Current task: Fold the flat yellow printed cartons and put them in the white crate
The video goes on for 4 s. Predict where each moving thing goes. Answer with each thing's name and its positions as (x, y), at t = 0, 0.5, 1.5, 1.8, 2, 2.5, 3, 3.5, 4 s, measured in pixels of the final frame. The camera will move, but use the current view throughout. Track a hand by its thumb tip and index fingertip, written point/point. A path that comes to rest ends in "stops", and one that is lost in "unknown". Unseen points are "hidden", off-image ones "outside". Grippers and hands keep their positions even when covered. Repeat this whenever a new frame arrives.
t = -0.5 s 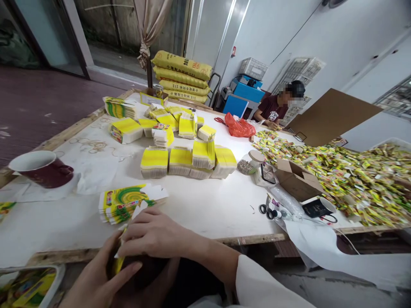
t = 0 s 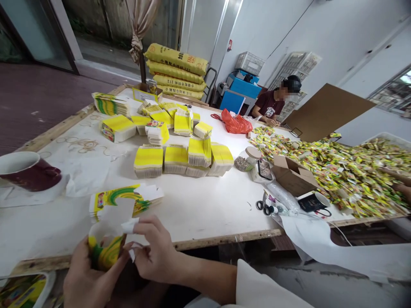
yellow printed carton: (110, 244) (113, 241) (122, 239) (132, 245) (130, 247) (124, 252) (123, 256) hidden hidden
yellow printed carton: hidden hidden hidden hidden hidden hidden (116, 211) (123, 204) (129, 200)
left hand: (128, 247)/(100, 238) (122, 244)/(98, 245) (131, 247)/(101, 234) (136, 254)/(125, 235) (135, 261)/(123, 233) (130, 264)/(123, 242) (133, 268)/(120, 237) outside/(7, 287) (63, 255)/(83, 247)
right hand: (131, 251)/(124, 236) (121, 234)/(136, 232) (139, 221)/(122, 225) (120, 234)/(119, 218) (118, 246)/(116, 222) (139, 250)/(118, 232) (131, 270)/(117, 251) (140, 207)/(140, 200) (140, 205)/(148, 198)

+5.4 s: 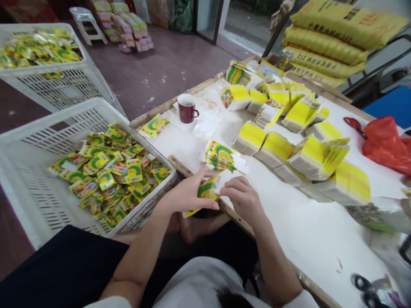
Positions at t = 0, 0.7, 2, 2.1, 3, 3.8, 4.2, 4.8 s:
yellow printed carton: (207, 191) (227, 193) (219, 185) (219, 186) hidden hidden hidden hidden
yellow printed carton: hidden hidden hidden (224, 155) (224, 155) (230, 155) (205, 173) (188, 175)
left hand: (218, 206)/(215, 170) (229, 204)/(230, 179) (218, 195)/(218, 176) (218, 196)/(218, 175) unknown
right hand: (230, 188)/(222, 194) (234, 175)/(227, 178) (225, 190)/(221, 175) (227, 191)/(219, 185) (230, 168)/(233, 163) (234, 173)/(242, 171) (221, 186)/(227, 182) (194, 204)/(202, 190)

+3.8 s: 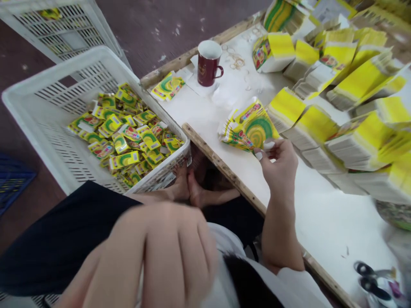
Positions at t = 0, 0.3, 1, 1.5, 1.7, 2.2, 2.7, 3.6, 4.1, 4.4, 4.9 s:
yellow printed carton: (257, 127) (227, 145) (207, 145) (239, 138) (243, 139) (233, 153) (237, 165) (245, 164) (241, 159) (247, 160) (249, 156)
left hand: (115, 271)/(168, 236) (222, 151)/(225, 131) unknown
right hand: (257, 149)/(268, 148) (240, 162)/(249, 158) (210, 177)/(220, 163) (241, 159)/(249, 149) (243, 159)/(248, 152) (241, 160)/(241, 159) (248, 170)/(241, 170) (256, 156)/(235, 159) (251, 162)/(250, 170) (253, 168)/(251, 167) (250, 170)/(249, 166)

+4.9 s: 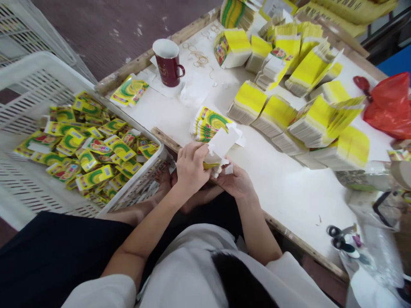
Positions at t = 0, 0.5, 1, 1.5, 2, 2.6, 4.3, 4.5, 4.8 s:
yellow printed carton: (215, 154) (216, 162) (216, 159) (214, 159) (165, 158) (80, 157) stops
yellow printed carton: hidden hidden hidden (217, 124) (217, 124) (178, 157) (224, 169) stops
left hand: (209, 158)/(210, 149) (217, 168)/(215, 152) (213, 168)/(211, 149) (217, 170)/(212, 145) (154, 138)/(170, 129) (164, 148)/(188, 147) (224, 180)/(223, 149) (220, 181)/(219, 153) (221, 182)/(220, 158)
right hand: (223, 166)/(221, 162) (221, 158)/(207, 149) (219, 164)/(219, 144) (215, 170)/(219, 148) (223, 136)/(228, 131) (190, 179)/(202, 169) (243, 153)/(231, 155) (232, 159)/(228, 150) (219, 165)/(215, 150)

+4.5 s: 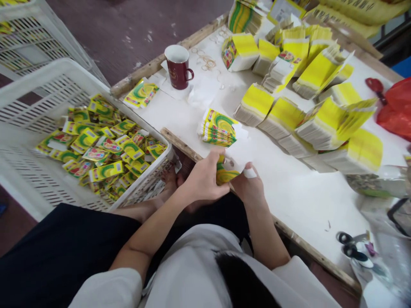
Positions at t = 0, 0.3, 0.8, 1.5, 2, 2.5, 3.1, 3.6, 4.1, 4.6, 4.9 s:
yellow printed carton: (229, 167) (228, 168) (218, 163) (123, 142) (110, 164) stops
yellow printed carton: hidden hidden (222, 125) (222, 125) (221, 126) (202, 157) (208, 166) (224, 154) (219, 154) (218, 162) (223, 153)
left hand: (227, 180)/(226, 153) (228, 182)/(227, 158) (217, 171)/(219, 151) (138, 152)/(162, 122) (184, 140)/(193, 133) unknown
right hand: (239, 159)/(235, 151) (226, 165)/(223, 151) (223, 170)/(223, 150) (230, 137)/(234, 129) (223, 145)/(234, 138) (208, 168)/(215, 158) (234, 162)/(224, 166) (251, 155)/(249, 149) (239, 155)/(214, 149) (218, 161)/(211, 144) (226, 159)/(224, 139)

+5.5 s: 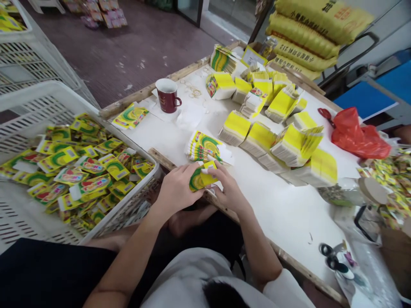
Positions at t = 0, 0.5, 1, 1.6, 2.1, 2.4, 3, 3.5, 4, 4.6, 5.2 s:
yellow printed carton: (204, 175) (203, 177) (207, 177) (132, 148) hidden hidden hidden hidden hidden hidden hidden
yellow printed carton: hidden hidden (210, 146) (210, 146) (209, 146) (174, 169) (188, 168) (194, 190) (207, 178) (208, 186) (204, 174)
left hand: (204, 185)/(202, 166) (206, 185)/(202, 166) (207, 186)/(203, 164) (134, 162)/(143, 144) (161, 152)/(176, 154) (163, 163)/(178, 157) (179, 163)/(182, 163) (203, 193)/(202, 170) (209, 190)/(200, 163) (210, 193)/(208, 173) (198, 184)/(199, 166)
right hand: (211, 183)/(204, 173) (206, 186)/(204, 167) (209, 186)/(211, 163) (217, 156)/(219, 147) (215, 157)/(220, 152) (193, 184)/(196, 175) (199, 176)/(204, 172) (214, 178)/(203, 186) (221, 167)/(218, 167) (211, 174)/(200, 164) (211, 178)/(203, 161)

